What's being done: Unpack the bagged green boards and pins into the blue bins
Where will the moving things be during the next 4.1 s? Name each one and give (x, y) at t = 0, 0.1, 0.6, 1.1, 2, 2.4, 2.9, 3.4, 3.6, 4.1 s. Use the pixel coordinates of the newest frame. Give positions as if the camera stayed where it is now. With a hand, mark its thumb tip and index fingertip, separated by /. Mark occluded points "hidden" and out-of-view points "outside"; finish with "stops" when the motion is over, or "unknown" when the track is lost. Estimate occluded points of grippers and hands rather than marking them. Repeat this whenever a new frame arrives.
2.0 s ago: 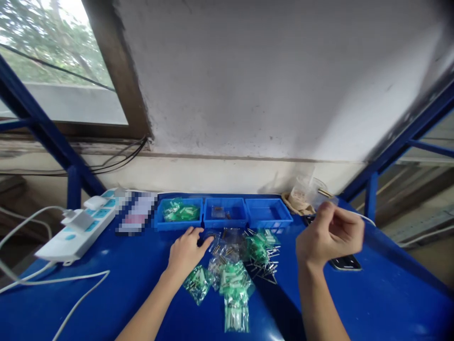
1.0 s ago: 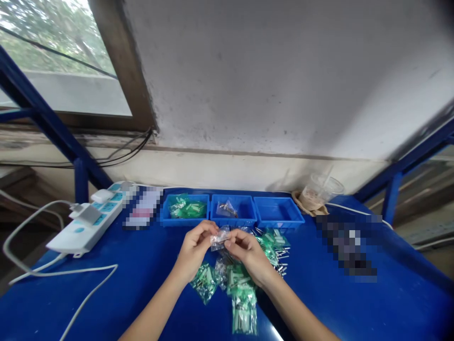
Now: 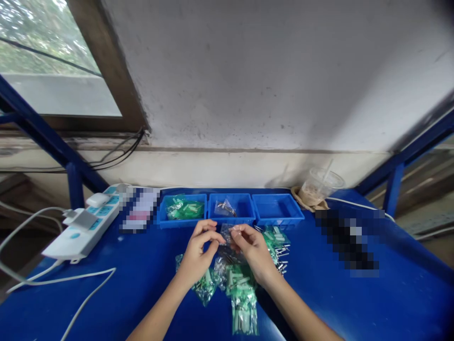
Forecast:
small clear bag of metal pins: (227, 235) (228, 233) (222, 233) (300, 205) (226, 209) (226, 209) (226, 209) hidden hidden hidden
small clear bag of metal pins: hidden hidden hidden hidden (224, 243) (229, 235) (220, 246) (226, 239) (225, 238) (224, 234)
left hand: (220, 239)/(224, 244) (220, 237)/(225, 240) (215, 235)/(218, 238) (221, 244)/(218, 237) (216, 240)/(216, 242) (221, 239)/(225, 238) (220, 239)/(222, 235) (224, 242)/(227, 234) (220, 238)/(223, 230) (219, 236)/(218, 224)
right hand: (232, 231)/(231, 235) (233, 234)/(231, 234) (231, 234)/(226, 238) (287, 219)/(290, 214) (230, 239)/(226, 232) (236, 230)/(234, 223) (227, 251)/(217, 249) (230, 235)/(227, 242) (228, 237)/(226, 229) (231, 242)/(223, 241)

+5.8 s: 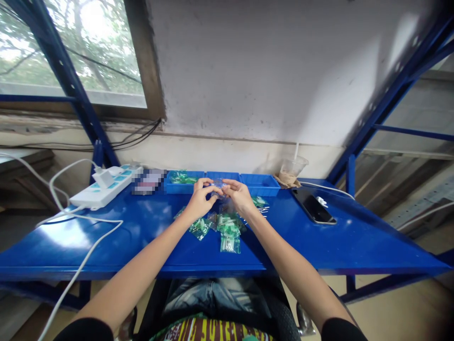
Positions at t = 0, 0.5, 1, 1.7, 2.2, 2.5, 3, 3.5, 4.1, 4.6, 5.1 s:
small clear bag of metal pins: (219, 188) (217, 184) (219, 186) (224, 187) (242, 176) hidden hidden hidden hidden hidden hidden
left hand: (217, 196)/(221, 195) (213, 186)/(214, 187) (214, 189)/(217, 188) (218, 194)/(222, 193) (225, 200)/(225, 199) (214, 188)/(216, 188) (214, 184)/(219, 187) (218, 188)/(221, 188) (214, 179)/(216, 188) (219, 187)/(222, 185) (213, 178)/(217, 185)
right hand: (222, 188)/(222, 183) (222, 190)/(217, 189) (223, 186)/(219, 187) (229, 181)/(227, 186) (233, 177)/(233, 179) (229, 179)/(228, 193) (227, 184)/(222, 183) (228, 180)/(223, 188) (224, 187)/(217, 184) (227, 178)/(221, 186) (225, 187)/(219, 187)

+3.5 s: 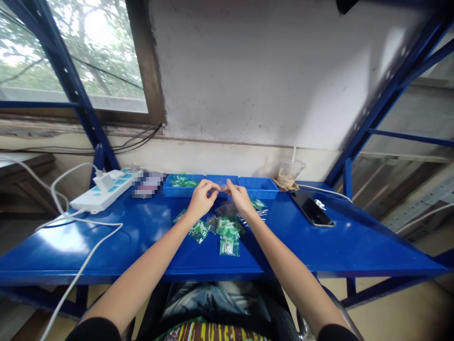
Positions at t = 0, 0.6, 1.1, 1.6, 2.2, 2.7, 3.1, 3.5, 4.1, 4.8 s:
small clear bag of metal pins: (222, 189) (216, 188) (223, 188) (216, 190) (221, 182) (219, 189) (222, 186) (245, 173) hidden hidden
left hand: (217, 191)/(220, 191) (214, 182)/(216, 191) (218, 190)/(221, 189) (212, 181)/(217, 188) (221, 194)/(223, 193) (215, 187)/(217, 187) (219, 193)/(224, 191) (226, 206)/(223, 203) (215, 192)/(216, 190) (218, 197)/(219, 200)
right hand: (227, 184)/(223, 192) (223, 191)/(217, 187) (227, 181)/(221, 189) (224, 191)/(219, 190) (226, 184)/(224, 188) (227, 189)/(221, 188) (229, 181)/(227, 188) (247, 174)/(243, 167) (236, 182)/(232, 183) (226, 187)/(225, 189)

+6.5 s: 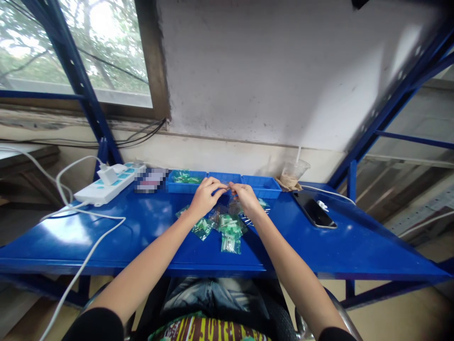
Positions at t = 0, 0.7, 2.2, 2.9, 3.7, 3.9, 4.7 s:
left hand: (225, 189)/(227, 188) (222, 185)/(223, 187) (212, 207)/(215, 207) (218, 183)/(215, 184) (217, 181)/(219, 185) (219, 186)/(221, 183) (220, 184)/(219, 186)

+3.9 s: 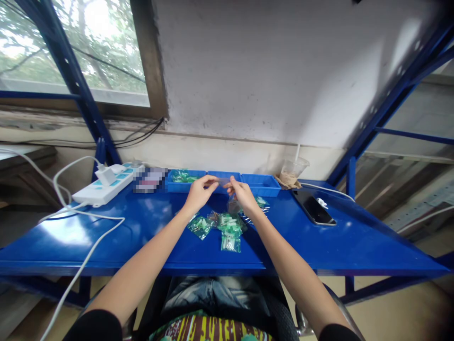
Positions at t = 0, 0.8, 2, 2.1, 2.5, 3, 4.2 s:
small clear bag of metal pins: (223, 183) (220, 183) (220, 187) (219, 188) (227, 189) (254, 176) hidden
left hand: (218, 185)/(220, 181) (219, 183)/(219, 184) (218, 181)/(219, 185) (217, 183)/(218, 183) (218, 190)/(227, 187) (217, 214)/(219, 211) (214, 182)/(218, 193)
right hand: (230, 178)/(225, 188) (228, 189)/(220, 188) (224, 187)/(221, 188) (224, 187)/(221, 187) (231, 177)/(225, 183) (258, 172)/(258, 171) (225, 187)/(225, 187)

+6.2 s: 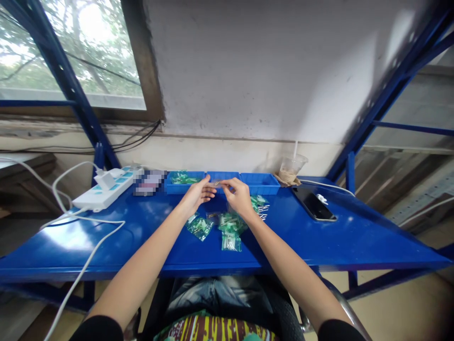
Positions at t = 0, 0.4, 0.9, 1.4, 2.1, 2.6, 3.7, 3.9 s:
small clear bag of metal pins: (216, 186) (219, 184) (216, 186) (227, 177) hidden hidden hidden hidden
small bag of green boards: hidden hidden hidden (190, 216) (199, 199) (225, 182) (223, 183) (217, 185)
left hand: (213, 178)/(216, 187) (216, 185)/(217, 185) (214, 180)/(217, 186) (214, 177)/(214, 175) (204, 203)/(198, 198) (218, 186)/(220, 184) (223, 188)/(225, 189) (215, 178)/(219, 187)
right hand: (224, 185)/(218, 184) (224, 181)/(219, 189) (223, 186)/(217, 186) (242, 182)/(235, 173) (241, 182)/(232, 181) (233, 179)/(228, 185) (229, 182)/(226, 184) (227, 187)/(218, 184)

